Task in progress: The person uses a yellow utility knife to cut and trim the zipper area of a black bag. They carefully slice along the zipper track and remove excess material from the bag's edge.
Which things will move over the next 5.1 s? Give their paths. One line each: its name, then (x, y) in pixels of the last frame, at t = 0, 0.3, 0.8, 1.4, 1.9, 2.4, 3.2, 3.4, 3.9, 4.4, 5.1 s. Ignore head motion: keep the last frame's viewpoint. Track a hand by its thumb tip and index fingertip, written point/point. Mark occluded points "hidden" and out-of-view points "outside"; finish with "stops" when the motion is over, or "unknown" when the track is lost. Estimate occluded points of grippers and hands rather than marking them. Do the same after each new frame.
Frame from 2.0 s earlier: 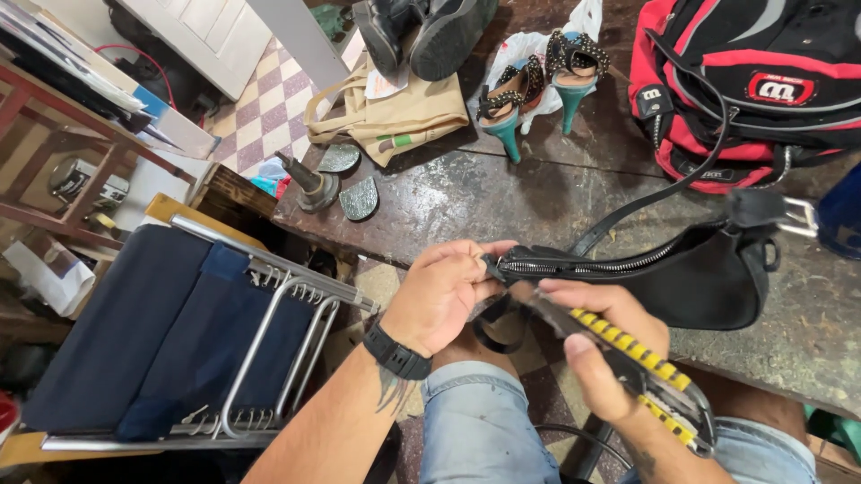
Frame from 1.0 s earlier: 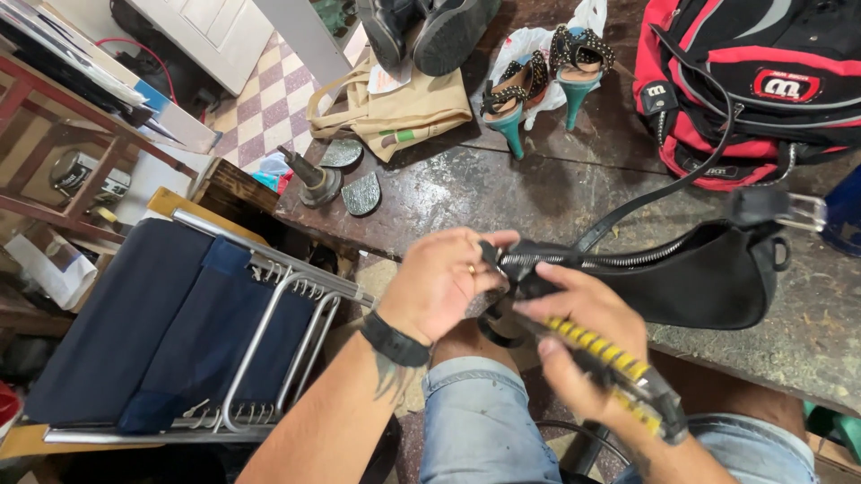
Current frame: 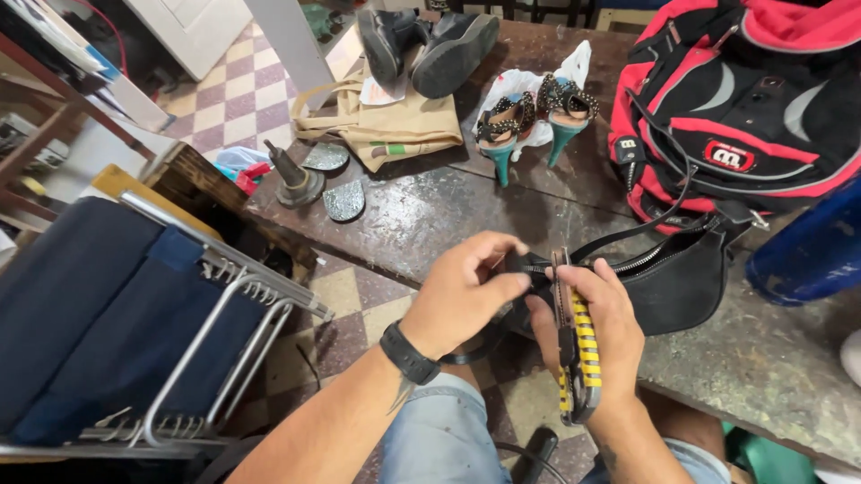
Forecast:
yellow and black utility knife: (574, 343) (584, 340) (589, 339) (578, 333) (578, 338) (575, 330) (571, 332) (574, 327) (565, 327) (565, 325) (569, 335)
small black zippered handbag: (652, 285) (651, 279) (647, 281) (637, 269) (645, 272) (642, 274) (643, 269) stops
black strap with metal buckle: (468, 352) (476, 345) (480, 338) (443, 344) (449, 342) (442, 347) (439, 346) (436, 348) (442, 344) (450, 344) (452, 349)
left hand: (526, 281)/(526, 253) (503, 269)/(512, 259) (503, 275)/(510, 278) (501, 299)/(512, 266) (474, 291)/(498, 284) (478, 291)/(491, 273) (481, 299)/(490, 291) (496, 283)/(499, 276) (504, 284)/(511, 285) (518, 296)/(506, 274) (487, 290)/(497, 275)

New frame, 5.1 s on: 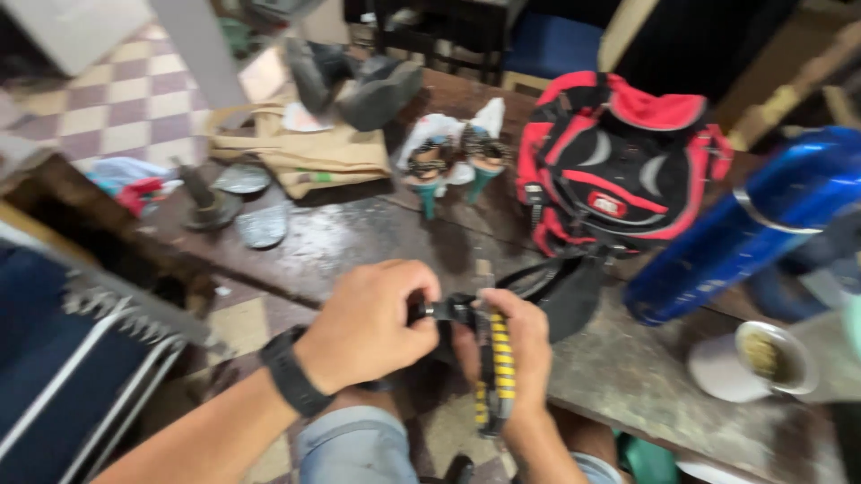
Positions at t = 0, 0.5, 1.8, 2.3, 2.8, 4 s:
yellow and black utility knife: (492, 360) (503, 359) (525, 400) (531, 391) (556, 373) (537, 381)
small black zippered handbag: (554, 296) (558, 300) (518, 301) (518, 294) stops
black strap with metal buckle: (383, 382) (340, 375) (333, 319) stops
left hand: (422, 320)/(432, 306) (386, 288)/(400, 285) (445, 324)/(456, 325) (463, 303)/(478, 303) (463, 296)/(479, 307) (461, 301)/(466, 312)
right hand: (458, 328)/(484, 297) (460, 330)/(496, 298) (496, 392)/(508, 349) (503, 374)/(510, 339) (523, 357)/(523, 325) (506, 354)/(502, 330)

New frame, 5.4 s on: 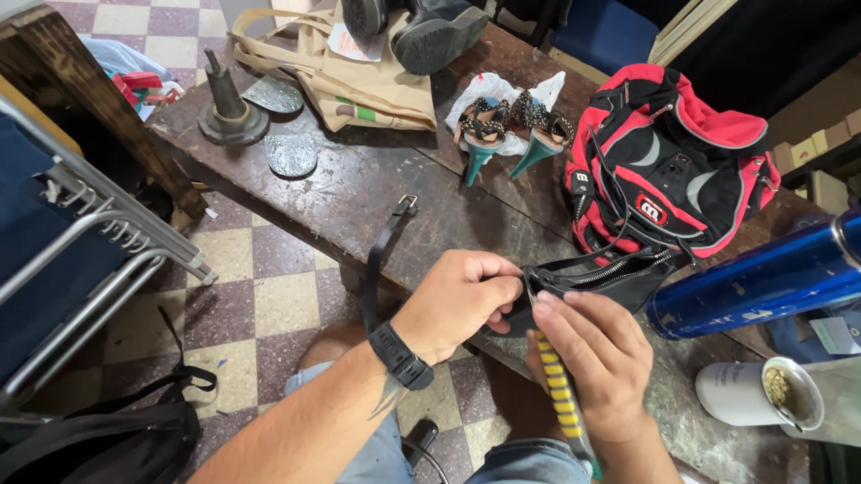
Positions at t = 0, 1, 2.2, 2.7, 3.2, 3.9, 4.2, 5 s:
yellow and black utility knife: (558, 382) (574, 370) (560, 371) (582, 362) (588, 375) (592, 369) (590, 376) (615, 367)
small black zippered handbag: (603, 285) (594, 286) (591, 283) (589, 285) (585, 287) (586, 289) (588, 290) (561, 295)
left hand: (517, 285)/(530, 295) (512, 287)/(523, 297) (513, 288)/(519, 301) (508, 290)/(512, 304) (503, 283)/(505, 302) (495, 282)/(488, 306) (495, 278)/(492, 305) (508, 282)/(497, 306)
right hand: (535, 331)/(538, 311) (538, 333)/(552, 304) (530, 325)/(535, 303) (549, 323)/(559, 297) (552, 343)/(558, 314) (557, 341)/(565, 313) (551, 339)/(560, 314) (579, 323)/(604, 286)

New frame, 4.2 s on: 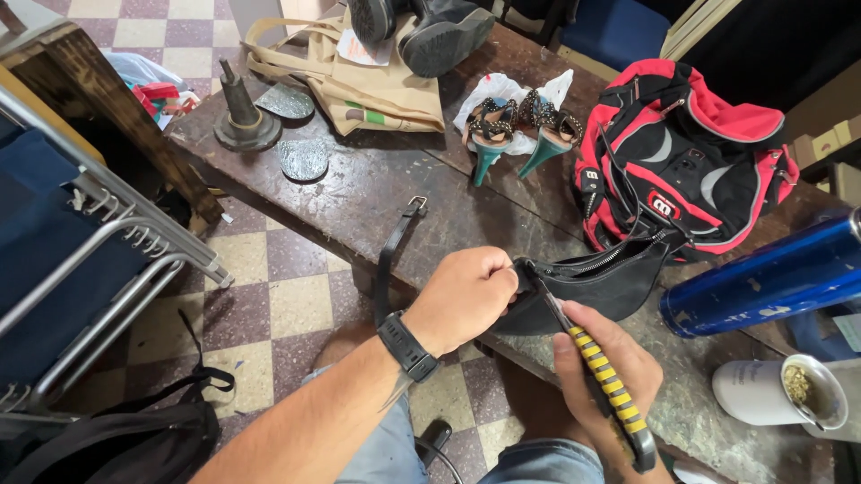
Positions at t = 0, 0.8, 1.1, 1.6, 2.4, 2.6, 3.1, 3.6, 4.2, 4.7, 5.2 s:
yellow and black utility knife: (601, 371) (626, 361) (592, 315) (592, 316) (609, 302) (618, 302) (624, 313) (661, 400) (652, 417) (673, 367) (674, 370)
small black zippered handbag: (599, 285) (571, 291) (545, 298) (543, 301) (544, 303) (543, 303) (543, 303) (587, 287) (584, 293) (592, 286) (593, 285)
left hand: (505, 274)/(503, 302) (518, 279)/(507, 302) (517, 284)/(515, 294) (519, 286)/(520, 291) (513, 304)/(520, 306) (510, 304)/(514, 306) (502, 296)/(505, 295) (500, 285)/(510, 277) (544, 272)/(537, 266) (564, 251)/(528, 235) (560, 250)/(526, 240)
right hand: (561, 334)/(570, 309) (589, 318)/(614, 281) (544, 283)/(568, 246) (537, 279)/(572, 244) (550, 263)/(577, 236) (551, 263)/(587, 239) (561, 261)/(594, 240) (638, 360)/(621, 323) (614, 377)/(610, 352) (624, 334)/(627, 306) (614, 329)/(613, 306)

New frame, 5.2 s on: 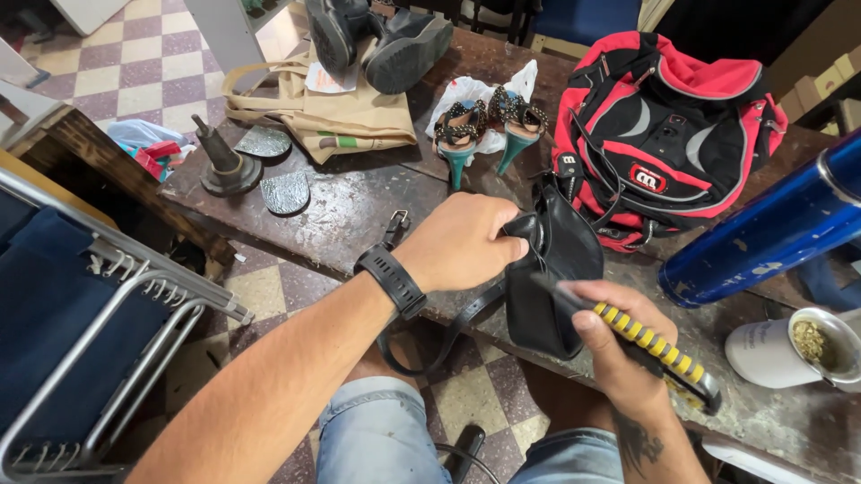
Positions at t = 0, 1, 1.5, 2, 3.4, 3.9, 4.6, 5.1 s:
yellow and black utility knife: (643, 344) (588, 382) (604, 372) (615, 372) (615, 374) (712, 345) (648, 338) (570, 367)
small black zippered handbag: (553, 272) (568, 257) (570, 257) (570, 253) (612, 281) (608, 307) (590, 283) (591, 273)
left hand: (519, 243)/(480, 239) (529, 244)/(490, 251) (527, 245)/(491, 252) (526, 242)/(497, 251) (593, 270)/(563, 297) (560, 277)/(559, 293) stops
right hand: (579, 312)/(578, 290) (549, 334)/(563, 313) (549, 332)/(566, 309) (560, 329)/(572, 307) (606, 313)/(621, 307) (681, 314)/(672, 315) (655, 307)/(651, 303) (583, 306)/(590, 307)

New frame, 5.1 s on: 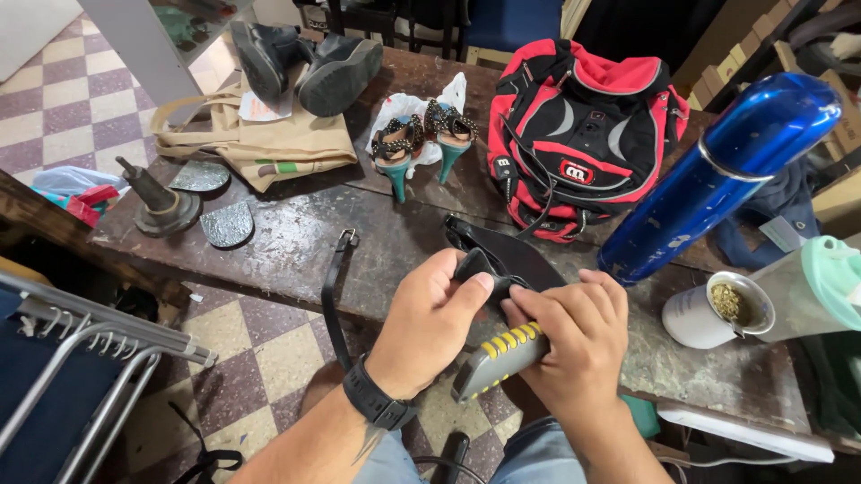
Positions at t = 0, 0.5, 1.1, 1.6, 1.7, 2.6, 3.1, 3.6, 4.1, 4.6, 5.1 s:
yellow and black utility knife: (504, 356) (662, 309) (482, 352) (535, 368) (603, 364) (620, 247) (623, 250) (622, 260) stops
small black zippered handbag: (514, 266) (510, 291) (497, 263) (493, 256) (478, 257) (499, 247) (443, 240) (446, 242) (436, 235) (437, 226) (441, 220)
left hand: (485, 276)/(486, 290) (460, 275)/(454, 293) (460, 275)/(457, 289) (437, 202)/(447, 206) (403, 198)/(419, 198) (442, 230)/(456, 214) (547, 252)/(566, 231) (560, 252)/(587, 244) (557, 242)/(573, 240) (551, 243)/(556, 243) (557, 245)/(563, 234)
right hand: (510, 297)/(516, 298) (670, 274)/(669, 279) (491, 312)/(498, 310) (505, 328)/(499, 299) (560, 314)/(554, 293) (562, 240)/(573, 202) (563, 257)/(579, 223) (570, 249)/(576, 236) (567, 247)/(574, 234) (568, 248)/(574, 230) (572, 247)/(573, 237)

